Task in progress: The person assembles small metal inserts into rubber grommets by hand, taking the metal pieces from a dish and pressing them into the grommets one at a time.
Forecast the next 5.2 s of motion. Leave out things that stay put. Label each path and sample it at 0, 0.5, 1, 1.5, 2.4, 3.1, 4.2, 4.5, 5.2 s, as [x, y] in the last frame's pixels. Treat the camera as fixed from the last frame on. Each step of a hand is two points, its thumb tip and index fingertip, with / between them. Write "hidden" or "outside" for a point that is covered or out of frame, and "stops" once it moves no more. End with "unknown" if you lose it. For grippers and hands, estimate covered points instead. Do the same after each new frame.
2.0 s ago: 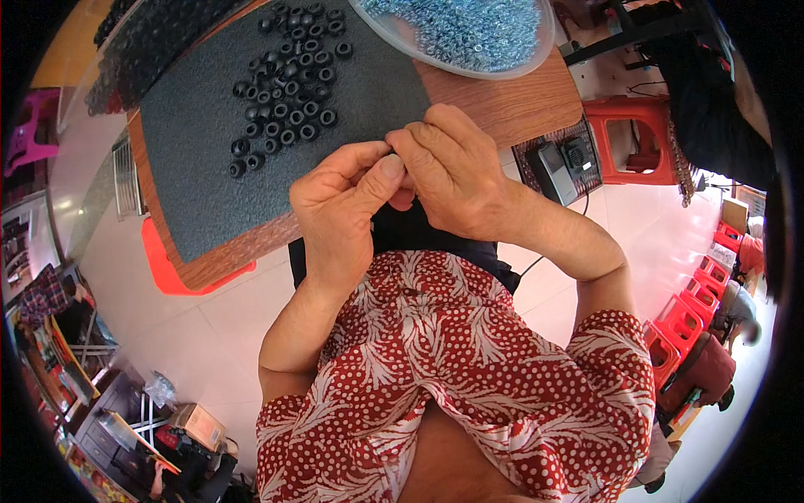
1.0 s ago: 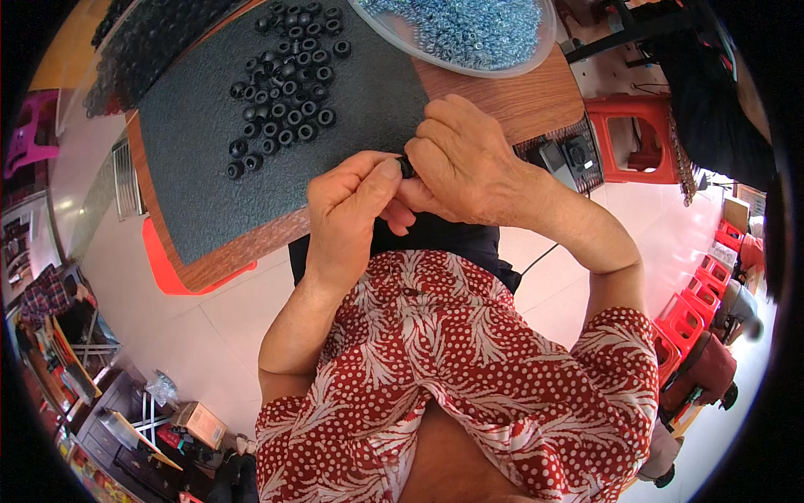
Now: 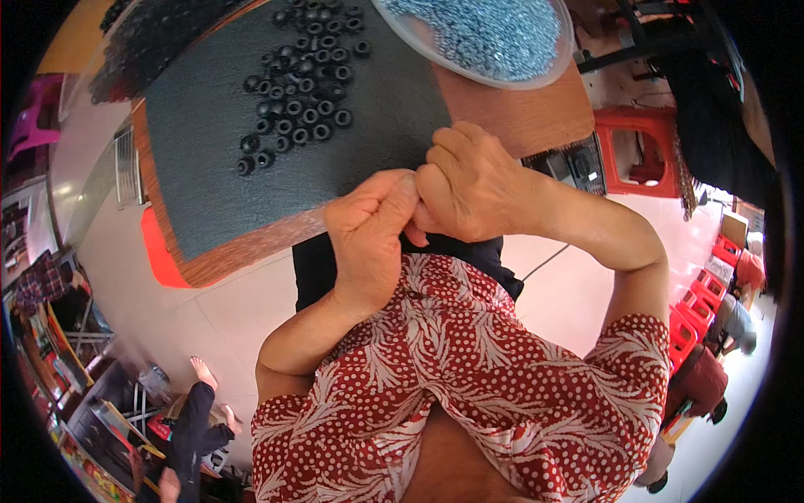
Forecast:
black rubber grommet: [245, 166] [243, 173] [242, 179] [241, 185] [370, 172] [382, 172] [380, 151] stops
left hand: [407, 179]/[428, 184] [259, 187]/[252, 165] [267, 178]/[253, 166] [251, 186]/[238, 173] [366, 168]/[371, 149] [373, 167]/[384, 155] [373, 149]/[385, 135] [368, 143]/[381, 130] [372, 151]/[378, 132]
right hand: [425, 200]/[445, 186] [421, 64]/[459, 54] unknown

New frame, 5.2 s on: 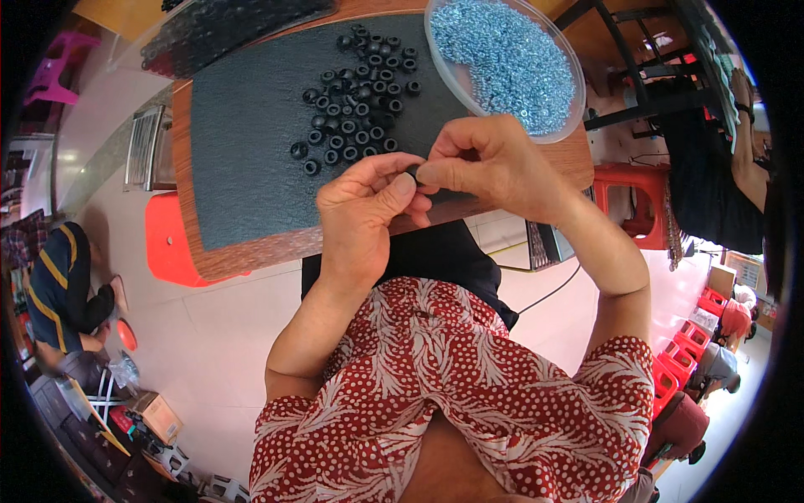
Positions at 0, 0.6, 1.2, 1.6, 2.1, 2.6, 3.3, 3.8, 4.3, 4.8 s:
black rubber grommet: [413, 175] [413, 186] [381, 185] [377, 173] [400, 150] [411, 173] [416, 180] [422, 180] [421, 181] [415, 178]
black rubber grommet: hidden hidden hidden [385, 108] [414, 149] [432, 165] [431, 179] [435, 178] hidden hidden
small metal insert: hidden [415, 186] [384, 183] [380, 171] [396, 171] [414, 171] hidden hidden hidden hidden
left hand: [410, 174]/[416, 159] [405, 188]/[414, 171] [371, 186]/[382, 172] [367, 173]/[375, 160] [385, 154]/[396, 137] [398, 172]/[410, 156] [415, 184]/[415, 162] [412, 183]/[424, 164] [419, 186]/[417, 164] [415, 183]/[411, 161]
right hand: [428, 180]/[441, 180] [410, 143]/[418, 148] [364, 111]/[364, 104] [398, 110]/[392, 95] [433, 158]/[418, 139] [444, 173]/[437, 155] [449, 174]/[444, 172] [450, 175]/[446, 171] [445, 174]/[445, 173] [438, 171]/[438, 172]

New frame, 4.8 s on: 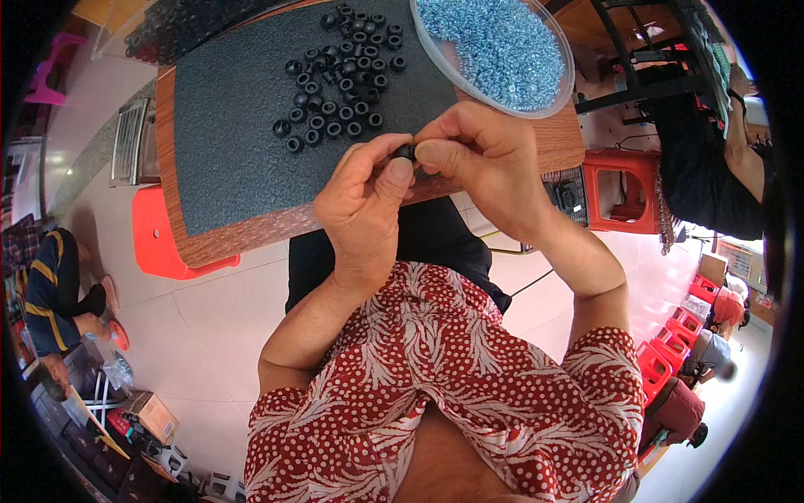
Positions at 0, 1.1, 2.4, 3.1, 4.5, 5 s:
left hand: [403, 160]/[398, 137] [401, 157]/[405, 139] [395, 153]/[406, 150] [389, 145]/[396, 140] [404, 167]/[411, 160] [391, 166]/[403, 160]
right hand: [427, 146]/[427, 147] [431, 151]/[423, 137] [425, 161]/[417, 146] [404, 174]/[412, 141] [408, 183]/[423, 166] [400, 190]/[398, 144]

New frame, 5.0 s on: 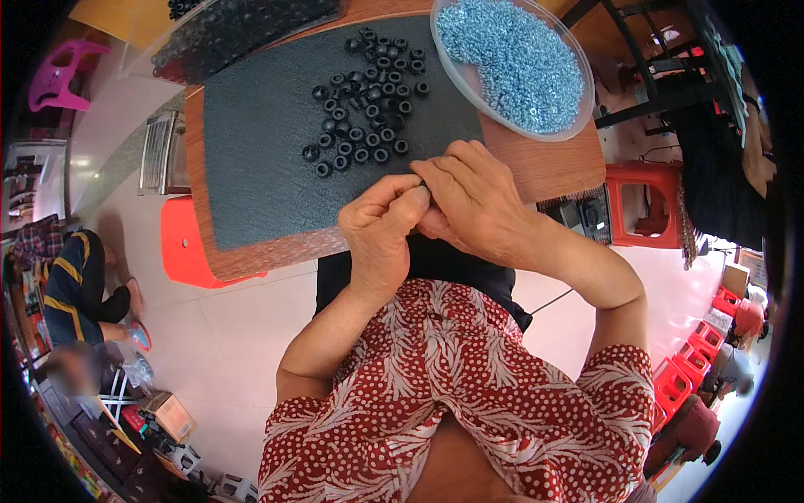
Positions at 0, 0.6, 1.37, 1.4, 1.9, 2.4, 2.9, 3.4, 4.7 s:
black rubber grommet: hidden [431, 197] [467, 96] [479, 60] hidden hidden hidden hidden hidden
black rubber grommet: [320, 93] [320, 93] [320, 93] [320, 93] [320, 99] [329, 115] [344, 140] [391, 160] [433, 189]
left hand: [417, 190]/[428, 184] [418, 196]/[436, 197] [363, 171]/[369, 162] [338, 155]/[339, 143] [315, 102]/[310, 89] [316, 97]/[306, 86] [338, 138]/[337, 122] [398, 166]/[390, 137] [429, 190]/[434, 173]
right hand: [425, 213]/[423, 169] [437, 212]/[463, 199] [448, 115]/[492, 112] [458, 75]/[503, 76] outside outside [417, 134]/[415, 117] [423, 168]/[416, 150] [504, 91]/[494, 84]

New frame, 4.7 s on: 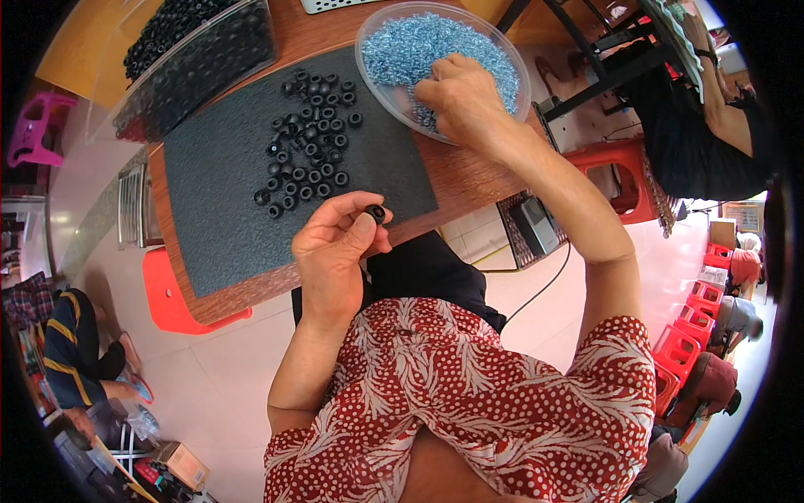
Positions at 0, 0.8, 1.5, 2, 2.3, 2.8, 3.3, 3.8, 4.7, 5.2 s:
black rubber grommet: [374, 214] [376, 218] [364, 206] [360, 207] [355, 213] [337, 223] [336, 220] [326, 213] [360, 199] [366, 202]
black rubber grommet: hidden hidden hidden hidden hidden hidden hidden [330, 161] [371, 185] [376, 192]
small metal insert: hidden hidden [366, 203] [357, 210] [351, 214] [343, 219] [342, 216] [331, 210] [362, 196] [370, 198]
left hand: [370, 215]/[374, 198] [372, 217]/[377, 202] [360, 208]/[367, 191] [354, 206]/[359, 190] [348, 213]/[356, 196] [330, 221]/[340, 204] [327, 219]/[338, 204] [320, 212]/[328, 198] [348, 202]/[357, 183] [358, 206]/[365, 186]
right hand: [437, 104]/[427, 99] [411, 104]/[412, 101] [391, 204]/[379, 189] [396, 228]/[370, 193] [391, 226]/[359, 197] [303, 120]/[291, 120] [291, 134]/[284, 130] [339, 163]/[341, 144] [378, 184]/[370, 172] [386, 190]/[379, 177]

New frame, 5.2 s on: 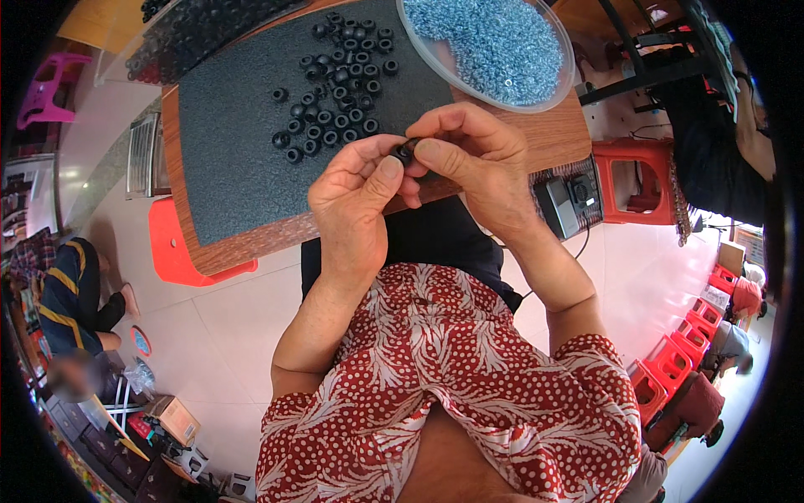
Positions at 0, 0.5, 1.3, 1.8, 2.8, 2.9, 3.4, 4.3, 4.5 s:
black rubber grommet: [401, 155] [402, 157] [402, 158] [404, 160] [409, 162] stops
left hand: [391, 159]/[399, 139] [391, 158]/[403, 140] [393, 160]/[404, 142] [395, 160]/[403, 145] [400, 162]/[409, 148] [400, 163]/[409, 149] [404, 169]/[404, 151] stops
right hand: [424, 145]/[418, 130] [432, 147]/[425, 137] [432, 148]/[425, 140] [430, 149]/[423, 142] [432, 149]/[426, 142] [430, 151]/[425, 144] [423, 165]/[422, 152] [430, 173]/[432, 161] [425, 174]/[428, 159]

